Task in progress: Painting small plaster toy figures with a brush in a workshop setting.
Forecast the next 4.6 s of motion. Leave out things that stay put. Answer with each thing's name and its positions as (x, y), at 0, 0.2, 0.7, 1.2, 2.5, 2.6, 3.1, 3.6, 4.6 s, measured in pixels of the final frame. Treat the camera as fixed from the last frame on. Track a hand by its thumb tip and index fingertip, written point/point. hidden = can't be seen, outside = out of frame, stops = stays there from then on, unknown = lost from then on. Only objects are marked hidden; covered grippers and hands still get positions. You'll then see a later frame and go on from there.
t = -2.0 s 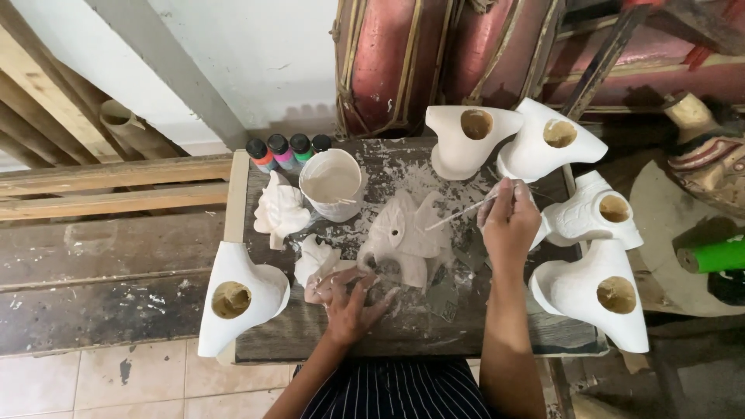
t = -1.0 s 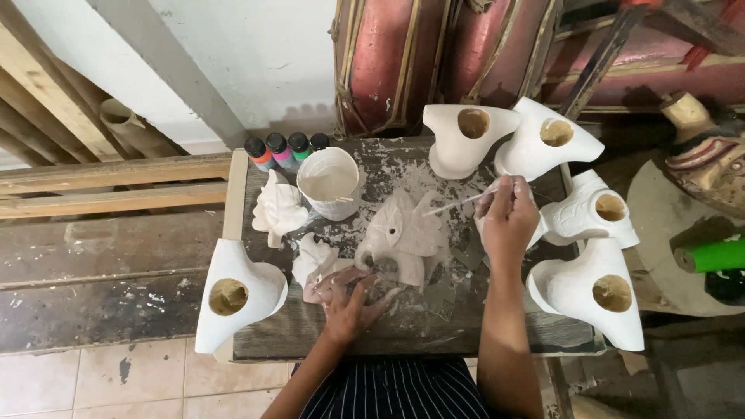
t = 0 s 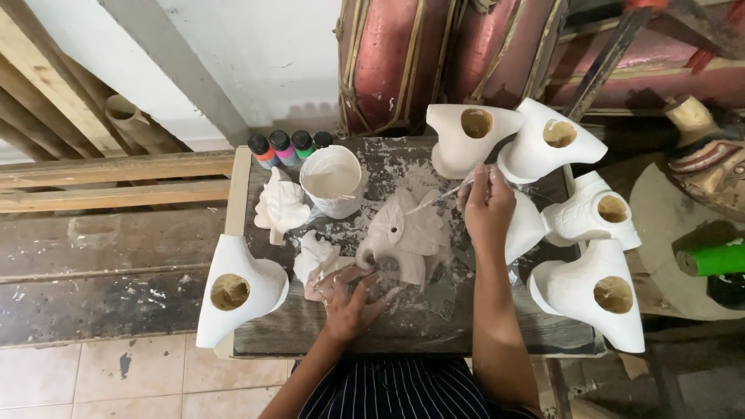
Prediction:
thin white paintbrush: (448, 192) (445, 186) (450, 185) (449, 200) (453, 198) (453, 201) (457, 209) (465, 225) (478, 232)
right hand: (481, 168)/(465, 184) (477, 166)/(464, 176) (485, 163)/(469, 178) (482, 173)/(465, 194) (487, 180)/(468, 195) (486, 183)/(467, 200) (490, 192)/(470, 211) (501, 200)/(481, 220) (523, 207)/(500, 231)

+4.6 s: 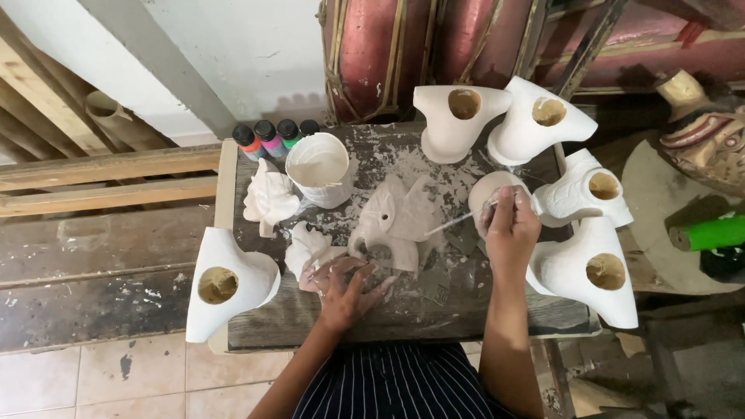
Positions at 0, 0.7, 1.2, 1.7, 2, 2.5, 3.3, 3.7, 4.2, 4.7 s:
thin white paintbrush: (468, 215) (461, 191) (459, 193) (453, 186) (448, 168) (428, 168) (411, 160) (412, 165) (403, 170) (395, 180)
right hand: (512, 188)/(490, 213) (495, 169)/(478, 187) (499, 165)/(478, 183) (491, 161)/(471, 180) (477, 152)/(459, 171) (460, 143)/(444, 161) (428, 138)/(416, 164) (428, 145)/(415, 167) (414, 150)/(407, 177) (400, 161)/(397, 188)

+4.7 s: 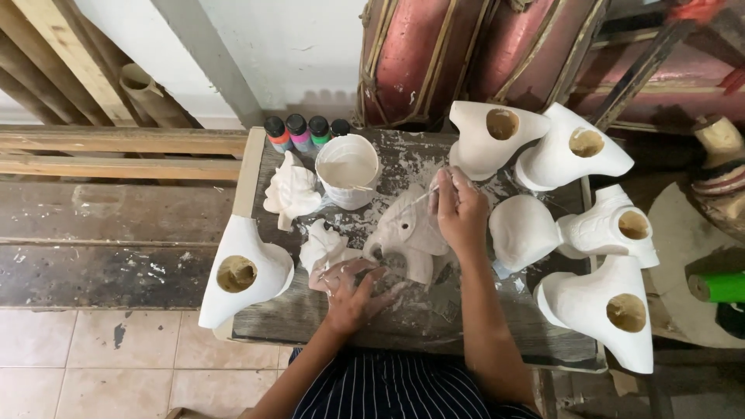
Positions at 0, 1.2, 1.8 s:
thin white paintbrush: (431, 192) (456, 186) (464, 193)
right hand: (439, 174)/(431, 200) (487, 168)/(466, 187) (500, 177)/(479, 193)

